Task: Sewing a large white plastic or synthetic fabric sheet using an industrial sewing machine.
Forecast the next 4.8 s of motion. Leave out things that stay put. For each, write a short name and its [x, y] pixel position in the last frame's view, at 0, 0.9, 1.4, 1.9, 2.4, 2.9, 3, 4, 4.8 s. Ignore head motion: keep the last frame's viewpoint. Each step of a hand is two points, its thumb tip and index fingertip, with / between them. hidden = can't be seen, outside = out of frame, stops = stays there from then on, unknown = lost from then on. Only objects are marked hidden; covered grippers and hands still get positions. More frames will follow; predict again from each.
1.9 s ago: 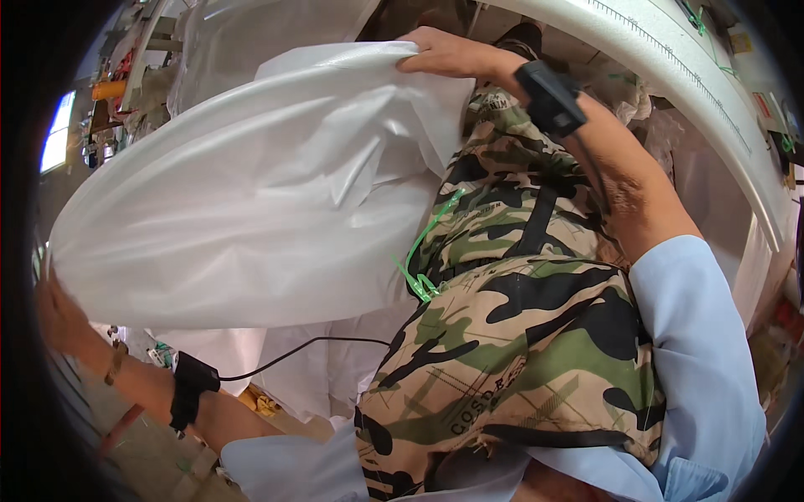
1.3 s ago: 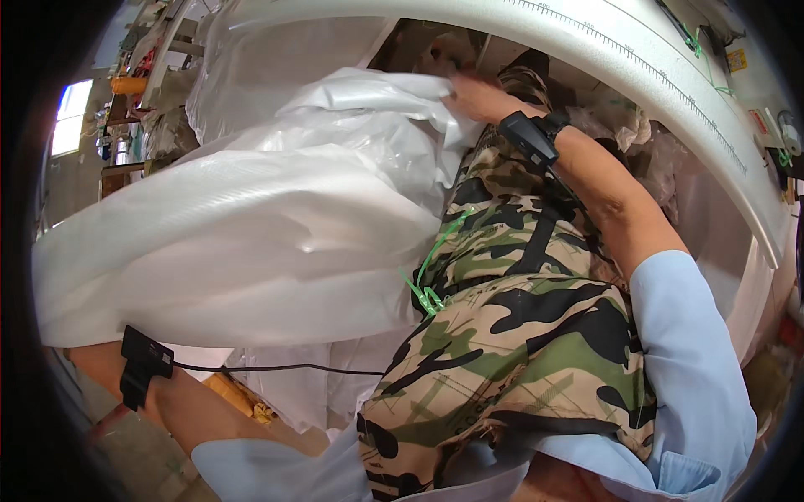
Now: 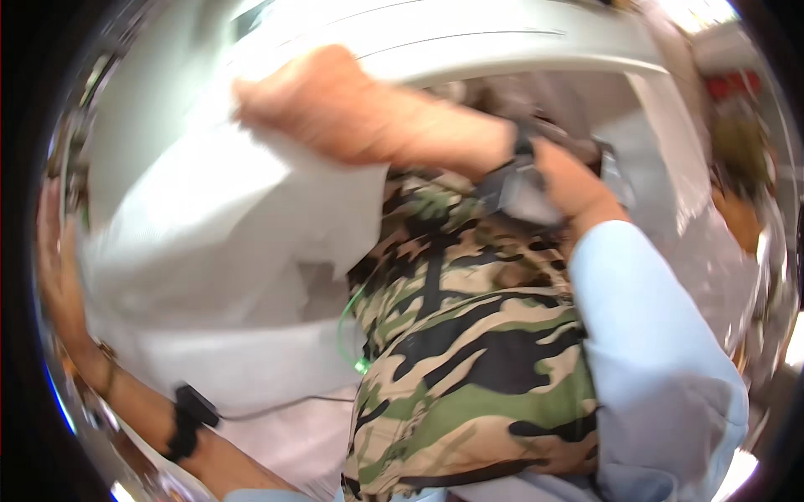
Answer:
white woven plastic sheet: [232, 232] [379, 266] [387, 253] [364, 275] [420, 222] [434, 227] [435, 227] [430, 236] [448, 251]
right hand: [253, 128]/[255, 111] [396, 190]/[404, 183] [422, 185]/[416, 180] [402, 215]/[400, 200] [439, 227]/[438, 224] [630, 197]/[642, 181] [633, 193]/[639, 182] [641, 188]/[638, 187] [651, 133]/[649, 125]

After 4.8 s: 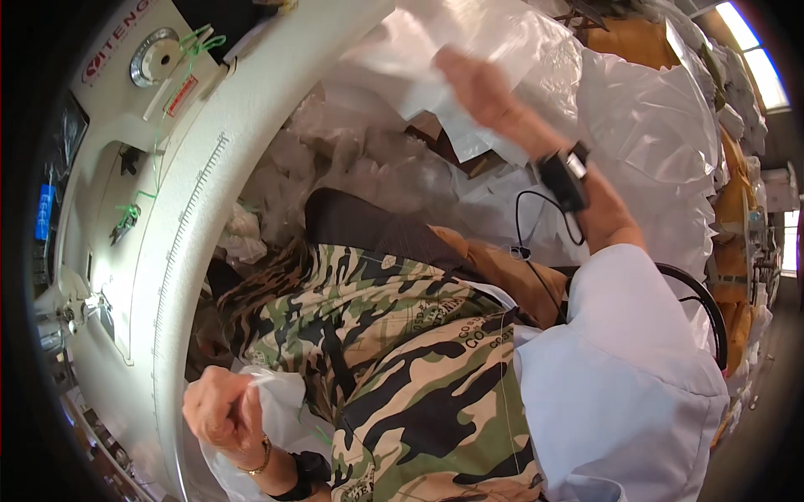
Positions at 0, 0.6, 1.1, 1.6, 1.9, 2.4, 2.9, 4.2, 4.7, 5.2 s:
white woven plastic sheet: [279, 414] [241, 446] [193, 436] [257, 476] [285, 489] [267, 456] [244, 486] [256, 499] [254, 490] [252, 484]
white woven plastic sheet: [465, 63] [413, 168] [315, 247] [273, 475] [183, 411] [187, 386] [148, 380] outside outside [182, 497]
left hand: [246, 378]/[240, 379] [302, 326]/[295, 279] [223, 443]/[200, 428] [182, 500]/[164, 496] [125, 422]/[134, 444] [130, 392]/[132, 408] [146, 433]/[128, 442] [173, 420]/[167, 429] [173, 405]/[167, 416] [188, 395]/[176, 408]
right hand: [446, 71]/[439, 63] [333, 403]/[344, 396] [301, 330]/[266, 289] [305, 493]/[305, 492] [223, 362]/[234, 379] [168, 304]/[162, 305] [119, 244]/[128, 253] [169, 409]/[175, 397] [166, 385]/[168, 377] [156, 372]/[157, 368]

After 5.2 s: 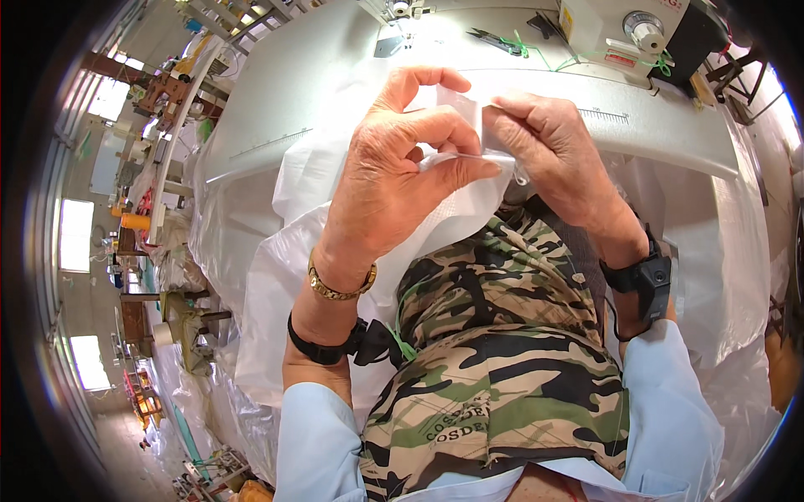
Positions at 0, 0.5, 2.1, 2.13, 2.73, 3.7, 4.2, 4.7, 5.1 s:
white woven plastic sheet: [396, 257] [393, 253] [314, 231] [316, 230] [322, 243] hidden hidden hidden [330, 225]
white woven plastic sheet: [320, 169] [308, 180] [394, 198] [397, 197] [342, 192] [340, 113] [340, 85] [342, 71] [344, 62]
left hand: [485, 166]/[468, 154] [474, 157]/[455, 142] [270, 180]/[262, 154] [274, 178]/[266, 147] [290, 76]/[280, 61] unknown
right hand: [490, 126]/[481, 124] [487, 147]/[474, 132] [531, 75]/[513, 66] [511, 79]/[496, 69] [324, 92]/[333, 60] [369, 212]/[384, 155] [489, 124]/[481, 157] [392, 170]/[388, 145] [418, 243]/[430, 239]

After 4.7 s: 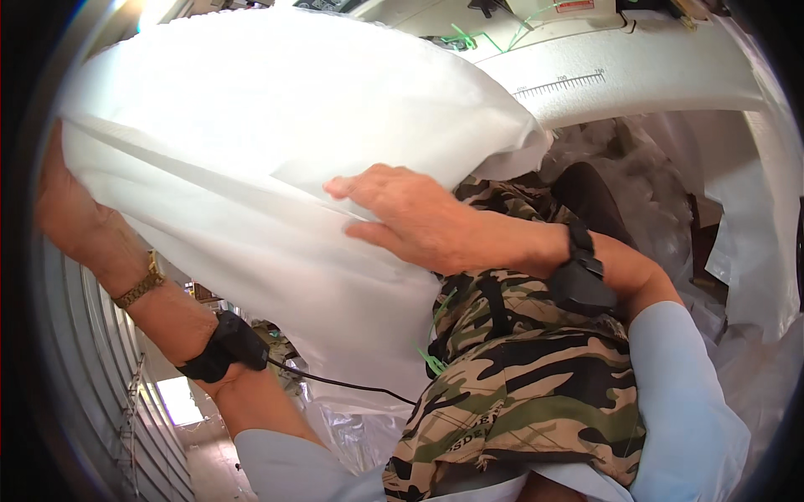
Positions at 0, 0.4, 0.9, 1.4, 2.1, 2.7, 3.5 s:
white woven plastic sheet: hidden [291, 298] [247, 271] [274, 282] [281, 273] [278, 277] [299, 252]
white woven plastic sheet: [294, 151] [297, 138] [289, 149] [316, 124] [238, 136] [278, 137] [273, 152]
right hand: [352, 226]/[343, 205] [379, 287]/[388, 281] [314, 301]/[293, 294] [197, 213]/[194, 193] [236, 185]/[256, 184] [286, 230]/[319, 228] [341, 99]/[330, 49]

